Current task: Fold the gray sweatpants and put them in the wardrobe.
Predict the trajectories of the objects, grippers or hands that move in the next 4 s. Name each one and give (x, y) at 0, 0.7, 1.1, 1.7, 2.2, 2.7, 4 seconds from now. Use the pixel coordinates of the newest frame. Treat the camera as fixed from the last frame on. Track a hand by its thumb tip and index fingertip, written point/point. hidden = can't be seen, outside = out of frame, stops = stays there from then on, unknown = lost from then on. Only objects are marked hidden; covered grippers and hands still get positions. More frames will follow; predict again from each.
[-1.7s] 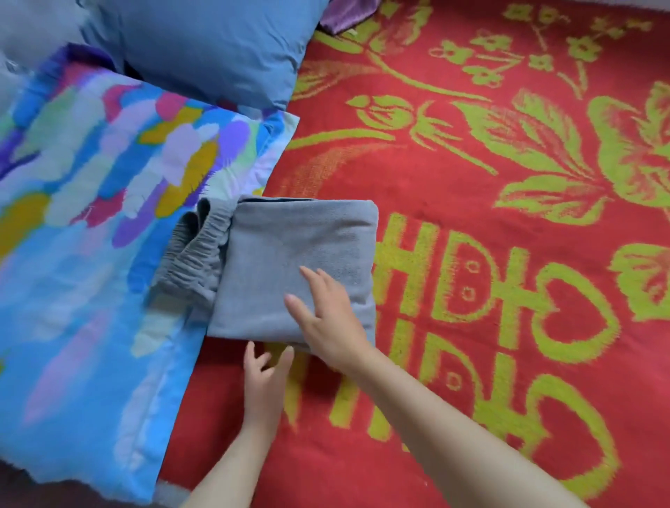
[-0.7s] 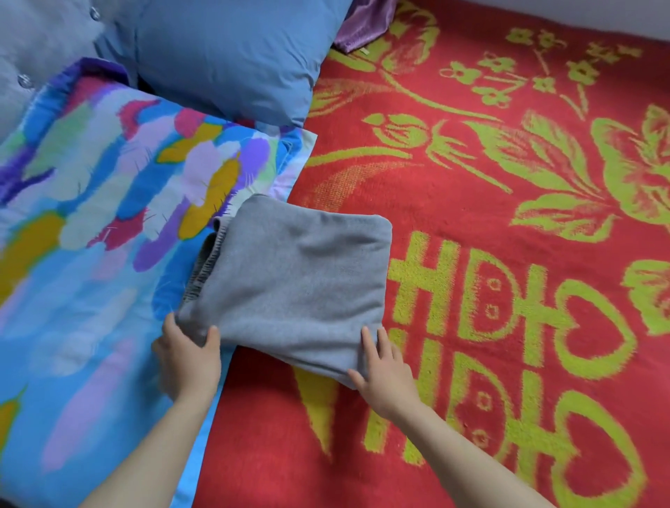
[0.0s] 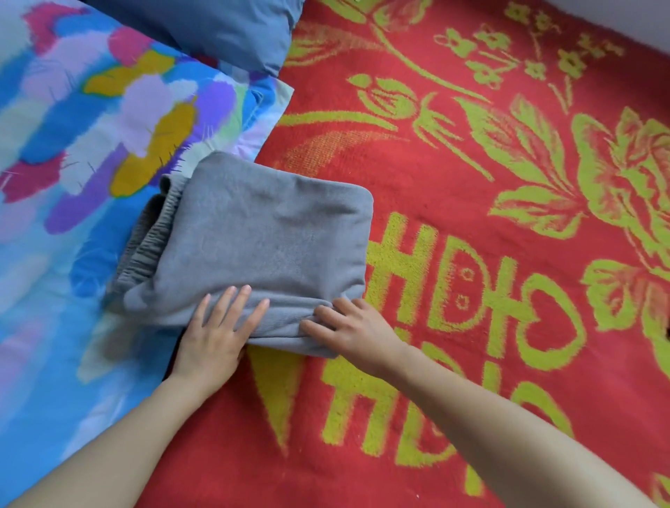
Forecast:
gray sweatpants: (254, 251) (337, 315) (347, 376) outside hidden hidden hidden
left hand: (234, 343)/(257, 299) (289, 371)/(301, 361) (322, 433)/(329, 413) outside unknown
right hand: (327, 328)/(314, 326) (431, 390)/(411, 384) (399, 435)/(371, 405) outside unknown

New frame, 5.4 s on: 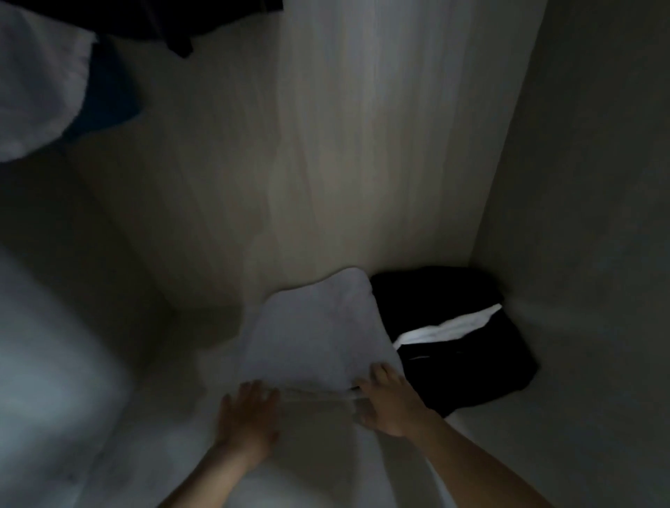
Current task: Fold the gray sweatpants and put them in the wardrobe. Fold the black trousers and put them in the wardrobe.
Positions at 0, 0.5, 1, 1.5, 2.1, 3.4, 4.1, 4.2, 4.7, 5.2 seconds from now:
left hand: (278, 424)/(276, 379) (456, 354)/(438, 321) unknown
right hand: (358, 411)/(352, 375) (620, 370)/(573, 312) unknown

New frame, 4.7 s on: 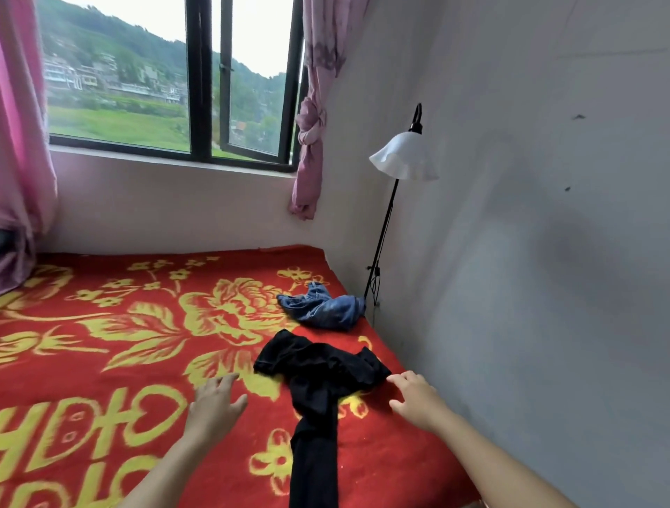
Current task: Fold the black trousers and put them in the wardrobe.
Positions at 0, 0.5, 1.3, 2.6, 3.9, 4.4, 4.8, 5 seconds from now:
black trousers: (316, 385) (316, 385) (316, 385) (316, 385) (342, 337) (315, 336) (312, 342) (299, 338)
left hand: (245, 391)/(235, 370) (247, 399)/(244, 390) (287, 376)/(282, 375) (283, 380)/(275, 376) (292, 361)/(279, 339) (272, 350)/(277, 348) (241, 318)/(244, 319) (242, 297)/(247, 296)
right hand: (389, 397)/(385, 373) (360, 403)/(359, 386) (378, 386)/(376, 378) (358, 385)/(352, 382) (346, 285)/(339, 269) (362, 219)/(355, 200) (398, 264)/(397, 252) (380, 298)/(377, 291)

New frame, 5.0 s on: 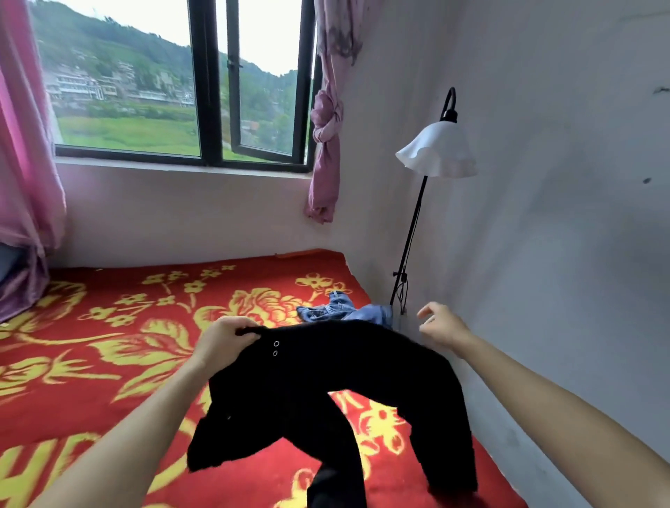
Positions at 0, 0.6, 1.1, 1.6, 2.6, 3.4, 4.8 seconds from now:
black trousers: (325, 377) (250, 454) (263, 386) (344, 368) (318, 420) outside outside
left hand: (255, 334)/(262, 332) (234, 369)/(243, 365) (199, 390)/(132, 342) (249, 375)/(201, 370) (230, 405)/(221, 382) outside outside
right hand: (423, 330)/(419, 319) (262, 391)/(257, 389) (262, 301)/(268, 311) (334, 261)/(333, 266) (372, 336)/(370, 321) outside outside

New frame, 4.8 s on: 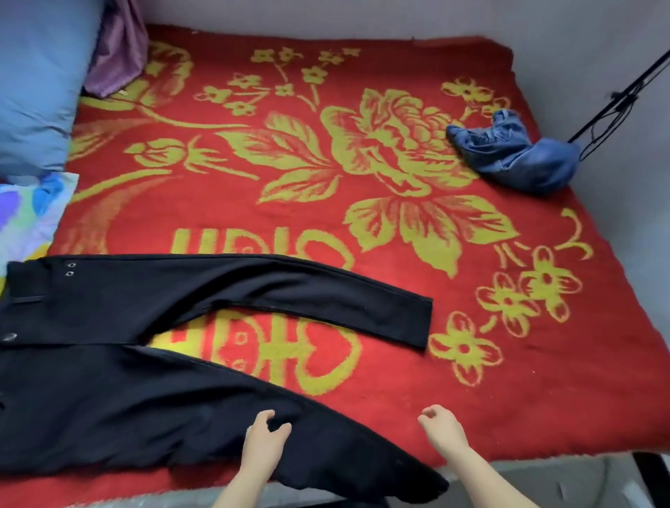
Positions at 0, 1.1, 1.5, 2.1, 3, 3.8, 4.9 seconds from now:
black trousers: (167, 361) (228, 313) (218, 369) (242, 359) (217, 347) (227, 314) (174, 333)
left hand: (287, 426)/(273, 411) (345, 372)/(327, 347) (344, 480)/(345, 448) (359, 387)/(345, 354) (292, 407)/(288, 371) (295, 333)/(295, 305) (111, 309)/(112, 288)
right hand: (422, 418)/(423, 413) (425, 240)/(433, 225) (392, 428)/(394, 415) (447, 338)/(452, 333) (396, 311)/(395, 295) (440, 299)/(434, 294) (271, 279)/(264, 250)

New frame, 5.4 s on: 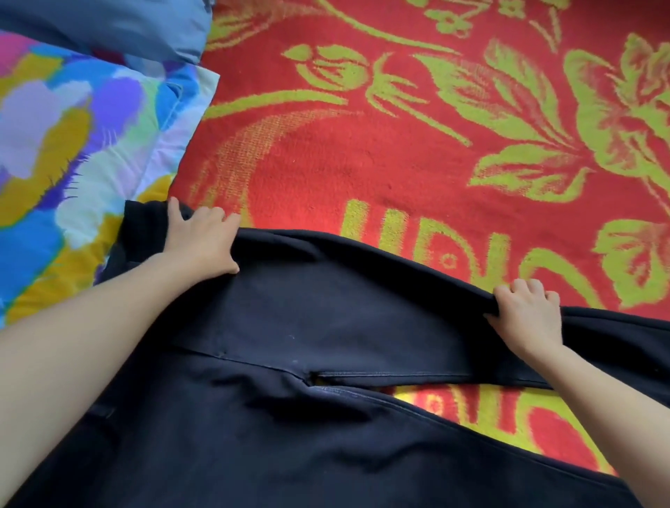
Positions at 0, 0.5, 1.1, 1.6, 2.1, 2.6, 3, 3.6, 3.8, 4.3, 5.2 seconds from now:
black trousers: (325, 356) (329, 427) (357, 450) (377, 470) (399, 480) (421, 488) (430, 492) outside (364, 473) (312, 439) (346, 470)
left hand: (235, 261)/(234, 219) (77, 357)/(87, 349) outside/(61, 499) outside/(351, 500) outside outside outside outside outside outside/(442, 460) outside/(443, 492)
right hand: (486, 312)/(504, 299) (552, 427)/(553, 408) outside outside outside outside outside outside outside outside outside

